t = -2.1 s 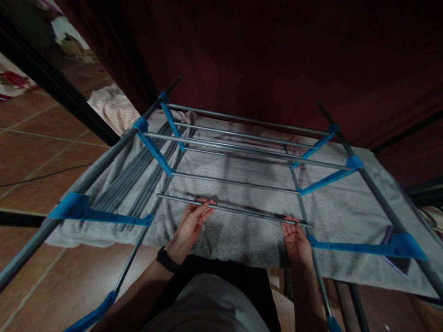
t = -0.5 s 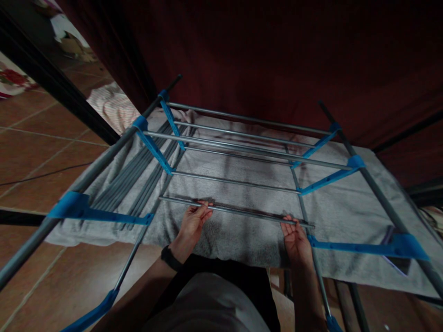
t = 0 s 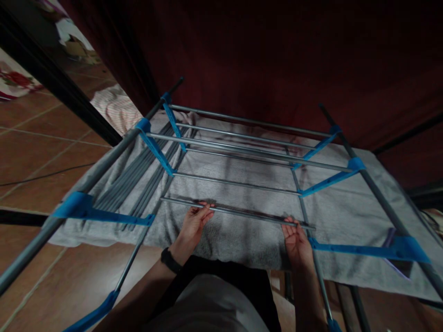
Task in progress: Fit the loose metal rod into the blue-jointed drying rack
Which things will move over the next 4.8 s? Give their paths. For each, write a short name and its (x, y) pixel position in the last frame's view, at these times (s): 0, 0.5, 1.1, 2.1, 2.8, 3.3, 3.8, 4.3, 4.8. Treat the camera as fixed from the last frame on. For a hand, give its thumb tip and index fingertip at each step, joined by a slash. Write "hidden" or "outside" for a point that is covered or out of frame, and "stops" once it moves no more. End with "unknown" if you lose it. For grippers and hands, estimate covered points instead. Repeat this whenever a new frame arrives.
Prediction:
loose gray metal rod: (238, 213) (237, 212) (233, 214) (233, 213) (233, 210) (232, 207) (222, 203) (209, 198) (204, 194)
left hand: (212, 206)/(205, 206) (211, 208)/(204, 207) (209, 207)/(203, 209) (210, 208)/(204, 206) (213, 206)/(206, 202) (214, 205)/(207, 199) (218, 203)/(211, 197) (222, 205)/(216, 198) (220, 202)/(213, 195)
right hand: (297, 223)/(295, 222) (297, 224)/(294, 222) (296, 225)/(294, 223) (297, 224)/(295, 222) (297, 224)/(295, 223) (295, 224)/(294, 222) (287, 228)/(290, 225) (274, 226)/(277, 224) (281, 233)/(283, 230)

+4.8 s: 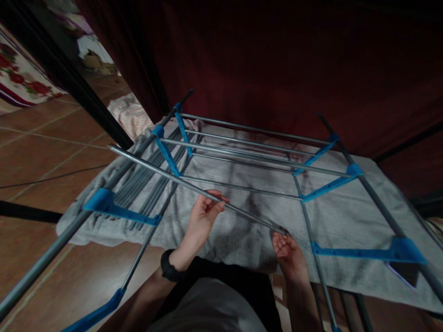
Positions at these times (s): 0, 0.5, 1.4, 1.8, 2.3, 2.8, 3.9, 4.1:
loose gray metal rod: (210, 196) (202, 190) (195, 166) (201, 149) (210, 140) (220, 129) (257, 137) (265, 143)
left hand: (226, 202)/(219, 196) (226, 201)/(218, 188) (232, 205)/(225, 192) (235, 211)/(231, 200) (234, 216)/(232, 210) (234, 221)/(233, 216) (213, 211)/(216, 206) (213, 210)/(216, 206)
right hand: (283, 237)/(285, 234) (279, 236)/(279, 235) (246, 245)/(244, 243) (236, 246)/(233, 245) (227, 244)/(227, 244) (226, 240)/(222, 242) (239, 235)/(238, 234) (242, 233)/(243, 232)

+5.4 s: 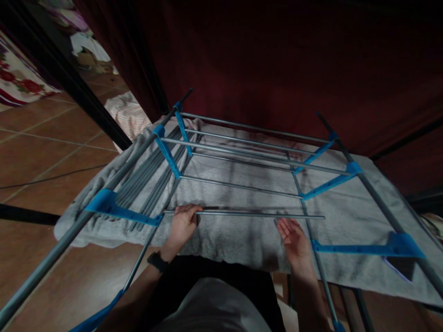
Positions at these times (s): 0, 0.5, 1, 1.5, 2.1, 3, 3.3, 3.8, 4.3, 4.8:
left hand: (192, 216)/(203, 212) (194, 213)/(205, 209) (197, 215)/(206, 210) (188, 209)/(196, 205) (190, 203)/(195, 200) (193, 203)/(198, 201) (187, 204)/(194, 200) (186, 195)/(176, 186) (197, 202)/(196, 199) (195, 205)/(196, 201)
right hand: (289, 223)/(291, 221) (295, 221)/(294, 221) (295, 223)/(294, 225) (296, 223)/(295, 223) (297, 224)/(296, 224) (296, 224)/(295, 224) (296, 225)/(297, 224) (296, 223)/(296, 225) (296, 222)/(296, 224) (301, 223)/(301, 223)

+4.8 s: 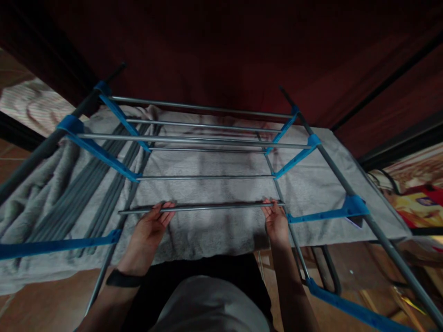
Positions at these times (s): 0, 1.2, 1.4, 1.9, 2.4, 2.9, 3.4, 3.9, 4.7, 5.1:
left hand: (161, 209)/(160, 205) (163, 208)/(162, 207) (163, 206)/(163, 205) (167, 205)/(162, 212) (173, 209)/(165, 210) (172, 208)/(166, 209) (169, 203)/(164, 208) (171, 203)/(163, 210) (171, 205)/(167, 207) (167, 202)/(168, 208)

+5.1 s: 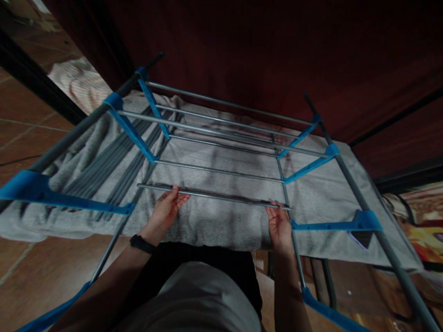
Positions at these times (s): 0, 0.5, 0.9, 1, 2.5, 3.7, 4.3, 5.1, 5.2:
left hand: (179, 187)/(179, 192) (179, 189)/(178, 192) (180, 190)/(180, 191) (181, 190)/(180, 191) (172, 187)/(174, 186) (164, 184)/(156, 173) (180, 196)/(180, 179) stops

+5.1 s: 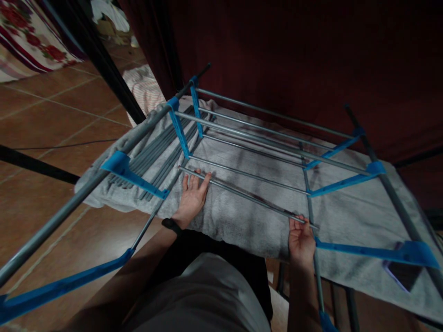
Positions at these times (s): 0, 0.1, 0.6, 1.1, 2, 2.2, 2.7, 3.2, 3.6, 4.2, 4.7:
left hand: (204, 189)/(209, 174) (204, 189)/(210, 174) (205, 187)/(211, 171) (207, 184)/(209, 167) (193, 176)/(178, 168) (191, 176)/(179, 170) (191, 176)/(183, 175) (192, 175)/(192, 177) (200, 178)/(199, 180) stops

